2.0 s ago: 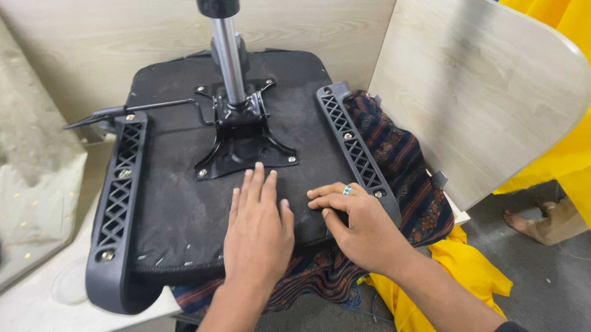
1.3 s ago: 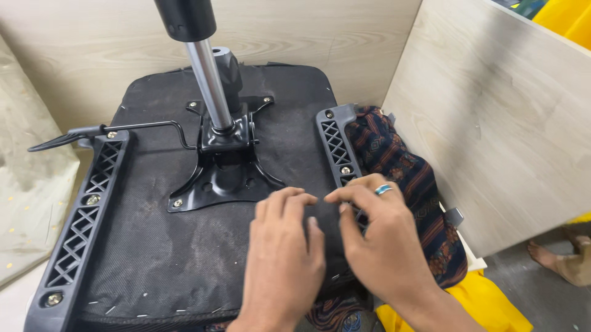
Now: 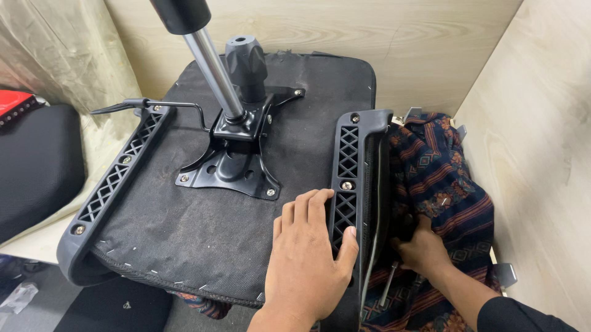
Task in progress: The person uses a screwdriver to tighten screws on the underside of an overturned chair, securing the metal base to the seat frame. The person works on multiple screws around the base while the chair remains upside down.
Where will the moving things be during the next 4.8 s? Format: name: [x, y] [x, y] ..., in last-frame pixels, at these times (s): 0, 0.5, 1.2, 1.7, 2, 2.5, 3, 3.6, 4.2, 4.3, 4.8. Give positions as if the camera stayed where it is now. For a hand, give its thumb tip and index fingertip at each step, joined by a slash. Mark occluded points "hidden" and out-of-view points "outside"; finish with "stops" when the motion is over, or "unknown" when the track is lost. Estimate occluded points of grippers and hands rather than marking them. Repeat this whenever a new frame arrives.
black-handled screwdriver: [395, 264] [405, 243] [292, 131] [118, 79] [87, 91] [91, 87] [136, 88] [154, 88] [179, 95] [170, 94] [185, 95]
left hand: [351, 230]/[325, 196] [352, 225]/[324, 190] [260, 192]/[268, 178] [274, 212]/[274, 201] [277, 199]/[276, 185] [278, 202]/[275, 181] [284, 195]/[281, 184] [285, 195]/[277, 181] [279, 189]/[277, 179] stops
right hand: [393, 238]/[417, 221] [395, 213]/[389, 205] [362, 143]/[389, 130] [302, 135]/[354, 90] [265, 126]/[299, 84] [280, 120]/[311, 80] [282, 119]/[315, 80] [283, 123]/[319, 85] [263, 124]/[272, 102] [263, 125]/[280, 112] [251, 138]/[267, 134]

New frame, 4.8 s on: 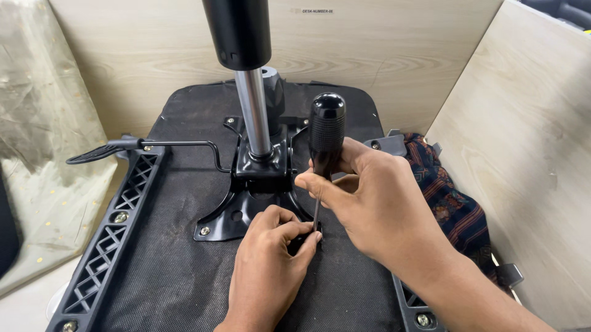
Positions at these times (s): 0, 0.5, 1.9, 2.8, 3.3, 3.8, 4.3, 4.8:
black-handled screwdriver: [323, 159] [324, 160] [329, 130] [315, 133] [312, 167] [335, 168] [345, 190] [338, 189]
left hand: [318, 235]/[312, 221] [300, 245]/[311, 225] [323, 231]/[311, 226] [316, 238]/[308, 222] [316, 239]/[310, 220] [312, 237]/[309, 222] [311, 235]/[297, 211] [313, 233]/[258, 190]
right hand: [301, 181]/[313, 174] [308, 184]/[308, 182] [282, 101]/[301, 158] [273, 146]/[297, 150] [291, 154]/[289, 136] [303, 131]/[325, 151] [343, 180]/[369, 183] [335, 193]/[358, 179]

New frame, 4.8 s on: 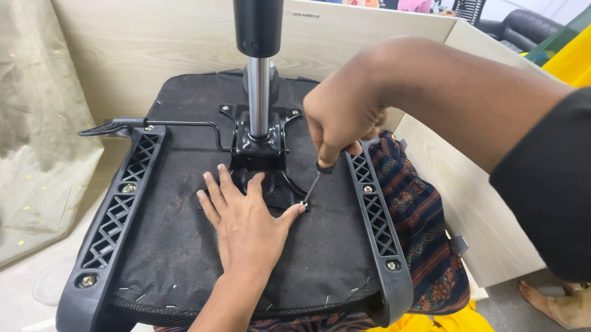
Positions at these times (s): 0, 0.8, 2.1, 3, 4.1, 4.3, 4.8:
black-handled screwdriver: [326, 165] [329, 156] [327, 172] [293, 154] [332, 145] [335, 146] [338, 145]
left hand: [301, 207]/[254, 169] [261, 191]/[220, 164] [259, 195]/[220, 167] [301, 211]/[300, 208] [311, 209]/[307, 204] stops
right hand: [325, 167]/[342, 158] [320, 152]/[360, 149] [336, 176]/[346, 161] [249, 143]/[277, 142] [306, 150]/[346, 100] [309, 150]/[348, 95] [317, 155]/[340, 97]

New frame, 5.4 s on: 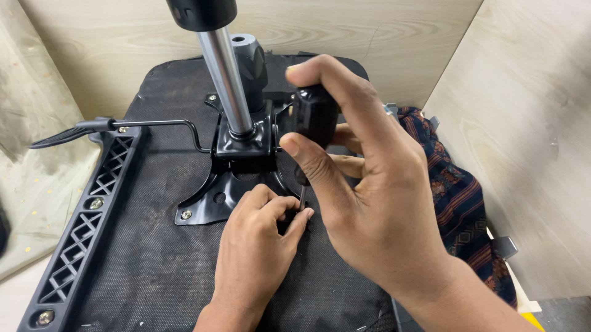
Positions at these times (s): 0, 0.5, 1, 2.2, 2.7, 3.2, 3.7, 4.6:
black-handled screwdriver: [311, 134] [307, 134] [327, 155] [336, 152] [350, 150] [335, 150] [326, 159] [333, 161]
right hand: [285, 145]/[305, 71] [270, 129]/[286, 72] [316, 121]/[337, 80] [355, 105]/[349, 83] [356, 124]/[373, 77] [339, 134]/[336, 83] [334, 132]/[317, 90] [355, 125]/[326, 92]

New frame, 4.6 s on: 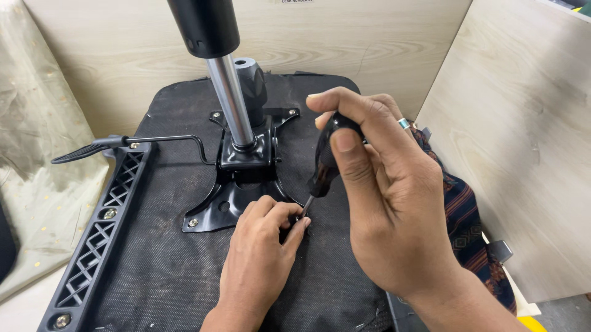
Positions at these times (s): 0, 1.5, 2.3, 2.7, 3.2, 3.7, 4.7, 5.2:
black-handled screwdriver: [325, 166] [318, 182] [328, 177] [345, 167] [346, 168] [339, 164] [332, 173] [332, 179]
left hand: [306, 224]/[298, 211] [305, 221]/[291, 222] [305, 222]/[294, 215] [304, 224]/[296, 222] [303, 226]/[298, 215] stops
right hand: [342, 135]/[318, 108] [318, 158]/[315, 130] [352, 152]/[330, 139] [380, 135]/[367, 101] [368, 137]/[365, 103] [350, 135]/[357, 98] [351, 146]/[359, 112] [344, 160]/[359, 122]

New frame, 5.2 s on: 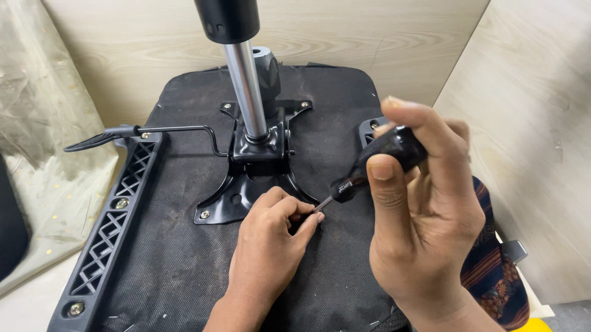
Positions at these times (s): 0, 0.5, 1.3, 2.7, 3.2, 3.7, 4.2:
black-handled screwdriver: [362, 172] [351, 170] [350, 175] [333, 178] [337, 174] [349, 166] [347, 167]
right hand: [378, 153]/[391, 113] [362, 140]/[364, 101] [359, 140]/[361, 103] [353, 163]/[331, 136] [353, 151]/[333, 121] [371, 136]/[355, 101] [361, 140]/[366, 99]

